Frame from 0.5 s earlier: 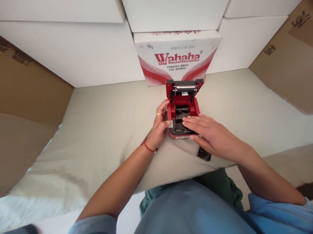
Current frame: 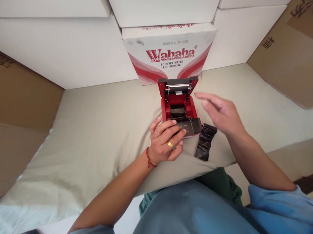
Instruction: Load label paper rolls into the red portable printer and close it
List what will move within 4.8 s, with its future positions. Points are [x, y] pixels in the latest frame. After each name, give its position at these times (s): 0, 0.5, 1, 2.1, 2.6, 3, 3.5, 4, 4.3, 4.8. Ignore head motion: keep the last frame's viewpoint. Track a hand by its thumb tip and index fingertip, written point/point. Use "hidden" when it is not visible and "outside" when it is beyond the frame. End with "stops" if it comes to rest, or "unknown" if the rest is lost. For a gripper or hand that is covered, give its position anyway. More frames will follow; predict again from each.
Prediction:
black label paper roll with white core: [178, 114] [178, 114] [178, 114] [178, 114] [196, 111] [222, 102] [216, 109] stops
black label paper roll with white core: [208, 135] [208, 135] [208, 135] [208, 135] [208, 135] [208, 135] [206, 133] [228, 126] [179, 112] [178, 111]
left hand: [179, 141]/[190, 133] [177, 141]/[190, 136] [163, 132]/[171, 116] [167, 125]/[152, 97] [165, 125]/[159, 101] [165, 124]/[161, 101] stops
right hand: [198, 103]/[191, 98] [201, 93]/[185, 99] [197, 115]/[184, 118] [192, 123]/[183, 122] [240, 70]/[236, 65] [237, 107]/[230, 105] [209, 126]/[204, 123] [199, 129]/[195, 120] [180, 109]/[175, 107] [177, 105]/[174, 103]

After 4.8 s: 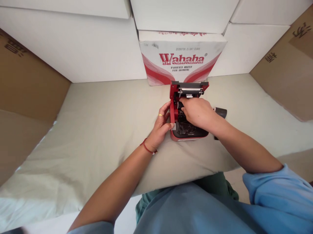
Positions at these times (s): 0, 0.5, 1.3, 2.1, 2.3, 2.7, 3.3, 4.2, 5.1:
black label paper roll with white core: [221, 114] [221, 114] [221, 114] [221, 114] [221, 114] [221, 114] [221, 114] [221, 114] [252, 128]
black label paper roll with white core: [186, 114] [186, 116] [194, 122] [194, 122] [194, 122] [194, 122] [187, 117] [216, 135] [207, 143]
left hand: [175, 126]/[171, 102] [173, 125]/[172, 107] [186, 141]/[197, 135] [169, 125]/[180, 119] [173, 123]/[180, 118] [175, 127]/[164, 98] [175, 127]/[168, 100] [175, 126]/[171, 101] [174, 126]/[172, 100]
right hand: [185, 108]/[181, 106] [188, 111]/[182, 112] [209, 100]/[195, 102] [202, 122]/[193, 120] [204, 126]/[194, 119] [206, 152]/[197, 137] [191, 110]/[186, 112] [214, 135]/[214, 130] [235, 125]/[231, 115]

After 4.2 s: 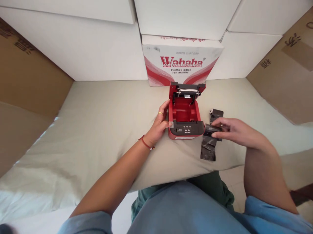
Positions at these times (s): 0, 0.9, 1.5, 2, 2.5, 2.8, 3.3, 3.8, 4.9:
black label paper roll with white core: [217, 115] [245, 129] [184, 116] [184, 116] [190, 124] stops
black label paper roll with white core: [211, 134] [203, 141] stops
left hand: [172, 125]/[170, 101] [172, 125]/[170, 100] [172, 124]/[170, 100] [172, 123]/[170, 100] [172, 129]/[170, 109] [182, 138]/[194, 133] [181, 139]/[192, 134] [179, 140]/[188, 130] [163, 115]/[165, 106]
right hand: [209, 134]/[210, 130] [229, 125]/[226, 116] [186, 113]/[181, 109] [181, 109]/[177, 108] [188, 146]/[180, 131] [216, 102]/[204, 98] [207, 104]/[195, 105] [195, 126]/[192, 120] [199, 116]/[190, 116]

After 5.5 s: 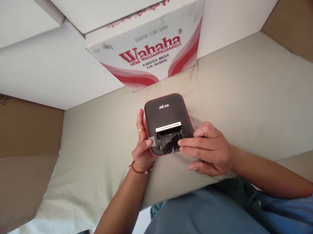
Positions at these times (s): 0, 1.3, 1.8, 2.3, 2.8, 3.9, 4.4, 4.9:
black label paper roll with white core: [171, 141] hidden [219, 121] [231, 126] stops
black label paper roll with white core: [204, 159] [204, 159] [204, 159] [205, 147] [166, 125] [174, 143] stops
left hand: [150, 139]/[141, 110] [154, 139]/[147, 111] [154, 139]/[148, 111] [154, 139]/[148, 111] [154, 140]/[148, 111] [164, 158]/[158, 143] [169, 152]/[178, 150] [170, 152]/[180, 149]

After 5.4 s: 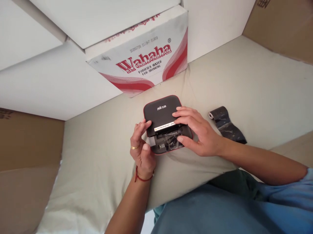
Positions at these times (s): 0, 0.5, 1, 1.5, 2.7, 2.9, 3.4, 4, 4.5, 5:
black label paper roll with white core: [220, 117] [220, 117] [220, 117] [220, 117] [220, 117] [220, 117] [221, 115] [183, 129] [165, 120] [169, 140]
black label paper roll with white core: [171, 139] [171, 139] [171, 139] [171, 139] [181, 121] [184, 118] [198, 152] stops
left hand: [147, 144]/[143, 126] [152, 141]/[135, 121] [148, 140]/[145, 127] [150, 136]/[131, 113] [154, 140]/[144, 113] [154, 140]/[144, 113] [154, 140]/[144, 113] [154, 140]/[144, 114] [154, 140]/[145, 114] [155, 152]/[148, 134]
right hand: [177, 139]/[172, 126] [177, 142]/[172, 127] [173, 146]/[173, 130] [180, 160]/[173, 148] unknown

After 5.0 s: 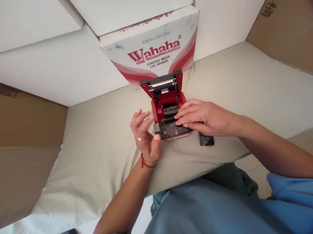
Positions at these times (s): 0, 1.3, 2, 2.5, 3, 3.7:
red portable printer with black lid: [170, 114] [171, 114] [171, 115] [171, 113] [173, 114] [177, 116]
left hand: [160, 137]/[154, 119] [144, 128]/[159, 120] [157, 128]/[140, 103] [156, 127]/[146, 104] [156, 126]/[151, 105] [156, 125]/[155, 106]
right hand: [182, 126]/[174, 130] [187, 113]/[177, 113] [187, 141]/[179, 135] [183, 123]/[180, 125] [168, 106]/[169, 111] [180, 110]/[174, 104]

